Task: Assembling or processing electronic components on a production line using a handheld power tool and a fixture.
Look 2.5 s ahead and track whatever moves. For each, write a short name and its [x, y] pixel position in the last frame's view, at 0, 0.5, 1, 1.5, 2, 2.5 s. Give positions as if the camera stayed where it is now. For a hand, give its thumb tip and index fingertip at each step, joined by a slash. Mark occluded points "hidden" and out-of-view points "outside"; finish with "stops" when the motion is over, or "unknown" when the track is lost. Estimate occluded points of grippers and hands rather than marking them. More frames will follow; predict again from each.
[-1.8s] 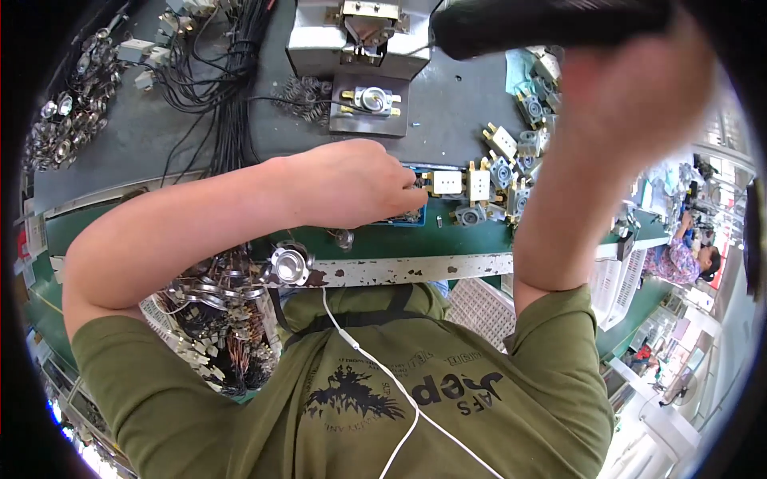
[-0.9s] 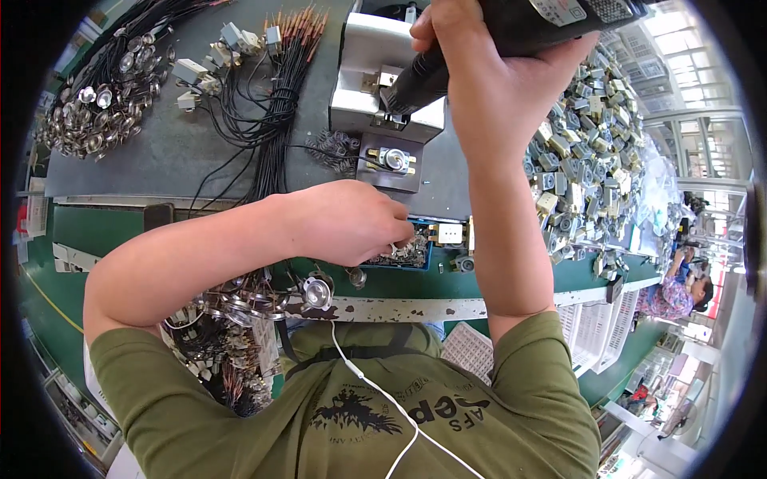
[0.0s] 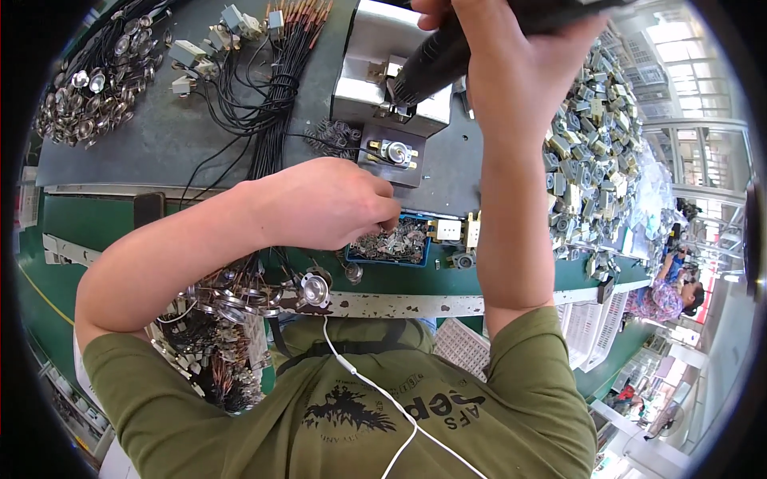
black electric screwdriver: [497, 22] [518, 60] [484, 91] [465, 74] [412, 88] [429, 102]
small metal clip: [386, 229] [381, 188] [377, 148] [374, 148] [372, 148] hidden
left hand: [371, 235]/[376, 223] [370, 168]/[370, 158] [368, 163]/[366, 152] [359, 165]/[361, 157] [370, 160]/[356, 140] [372, 163]/[354, 143]
right hand: outside outside [479, 43]/outside [441, 40]/outside [384, 11]/outside [381, 52]/outside

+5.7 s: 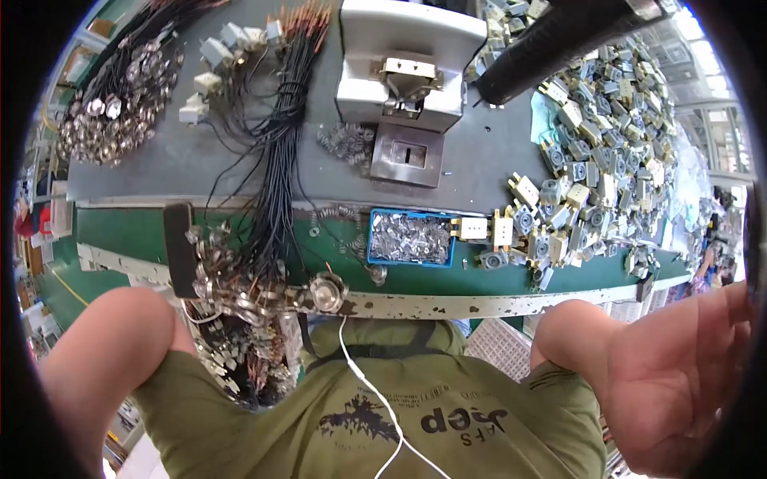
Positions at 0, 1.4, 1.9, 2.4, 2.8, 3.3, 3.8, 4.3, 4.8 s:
small coil spring: hidden [337, 155] [345, 147] [335, 141] [336, 141] [338, 143] [341, 146] [336, 141] [334, 133]
left hand: [112, 323]/[100, 270] [315, 163]/[313, 144] [323, 158]/[332, 145] [328, 152]/[332, 131] [331, 151]/[327, 131] [330, 153]/[331, 134] [333, 152]/[330, 133] [327, 149]/[323, 131] [321, 138]/[323, 119]

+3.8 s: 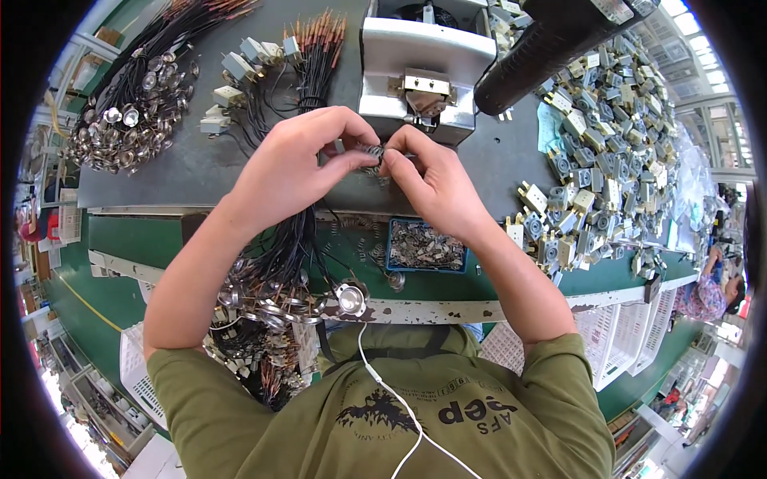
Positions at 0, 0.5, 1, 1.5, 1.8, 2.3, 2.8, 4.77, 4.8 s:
gray thermostat housing with brass tabs: hidden hidden hidden [574, 121] [556, 160] [458, 171] [420, 163] stops
small coil spring: [373, 152] [368, 147] [366, 141] [346, 133] [362, 131] [345, 109] [346, 115] hidden hidden
left hand: [365, 157]/[364, 140] [360, 154]/[356, 138] [354, 144]/[357, 127] [340, 142]/[347, 133] [353, 139]/[359, 126] [335, 120]/[343, 105] [335, 129]/[344, 107] [387, 206]/[400, 194] [392, 207]/[405, 194]
right hand: [385, 157]/[391, 161] [385, 155]/[382, 147] [382, 165]/[385, 138] [567, 124]/[576, 108] [577, 160]/[552, 124] [458, 178]/[457, 144] [432, 182]/[430, 174] [468, 221]/[463, 177] [469, 219]/[465, 175]

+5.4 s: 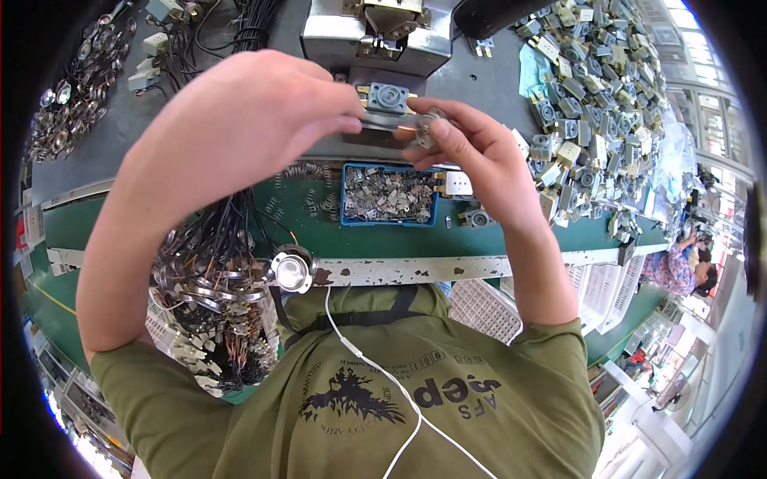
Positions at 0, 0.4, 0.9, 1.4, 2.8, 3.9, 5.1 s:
black electric screwdriver: [497, 12] [497, 12] [497, 12] [497, 12] [489, 11] outside outside
round metal capsule with black lead: [429, 129] [449, 142] [444, 115] [398, 152] [387, 98] [387, 100] [392, 102]
left hand: [337, 128]/[342, 113] [329, 135]/[335, 124] [345, 139]/[348, 128] [357, 164]/[354, 127] [367, 108]/[376, 82] [369, 113]/[381, 87] [372, 117]/[387, 91]
right hand: [432, 124]/[404, 104] [432, 156]/[416, 103] [426, 141]/[429, 100] [397, 166]/[375, 134] unknown

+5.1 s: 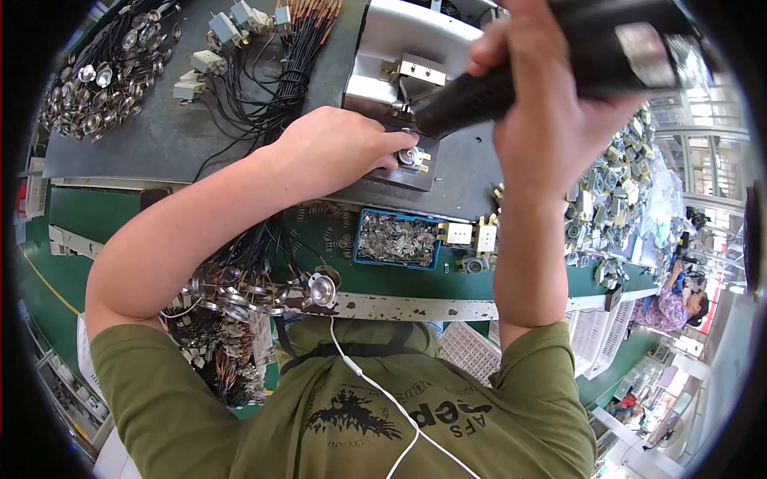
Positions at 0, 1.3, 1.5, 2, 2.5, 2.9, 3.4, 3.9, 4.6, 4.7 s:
black electric screwdriver: [557, 60] [555, 106] [549, 108] [528, 124] [583, 140] [586, 77] [566, 39] [476, 16] [465, 29] [451, 30]
small metal clip: hidden hidden hidden hidden hidden hidden hidden [397, 223] [393, 151] [390, 150]
left hand: [390, 167]/[404, 145] [388, 159]/[400, 138] [388, 158]/[402, 137] [381, 163]/[396, 138] [385, 252]/[384, 251] [405, 253]/[412, 245] [396, 254]/[399, 243] [382, 230]/[384, 216] [376, 165]/[370, 153] [375, 163]/[368, 150]
right hand: [507, 7]/outside [482, 58]/[507, 54] [495, 71]/[519, 64] [498, 51]/[554, 37] [628, 58]/[620, 55] [578, 3]/[601, 16] outside unknown

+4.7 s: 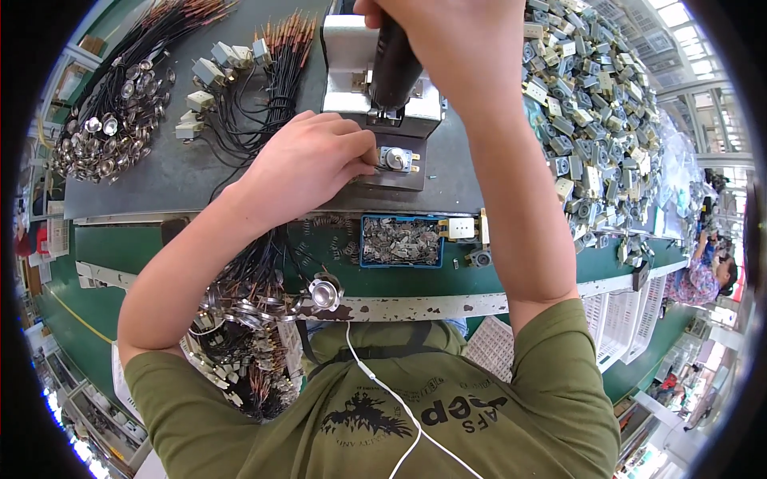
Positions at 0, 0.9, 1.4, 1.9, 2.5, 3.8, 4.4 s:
black electric screwdriver: [401, 34] [445, 29] [448, 48] [439, 68] [391, 91] [561, 57] [458, 70]
gray thermostat housing with brass tabs: [397, 159] [401, 161] [397, 160] [400, 159] [399, 160] [400, 179] [188, 121]
round metal capsule with black lead: [397, 157] [398, 160] [394, 159] [397, 158] [396, 158] [394, 176] hidden
left hand: [366, 172]/[358, 162] [380, 176]/[374, 166] [378, 173]/[375, 164] [372, 172]/[369, 165] [375, 168]/[359, 152] [377, 194]/[398, 173] [170, 96]/[172, 79]
right hand: outside outside outside [373, 32]/outside [323, 41]/outside [520, 14]/outside [543, 149]/[549, 133]

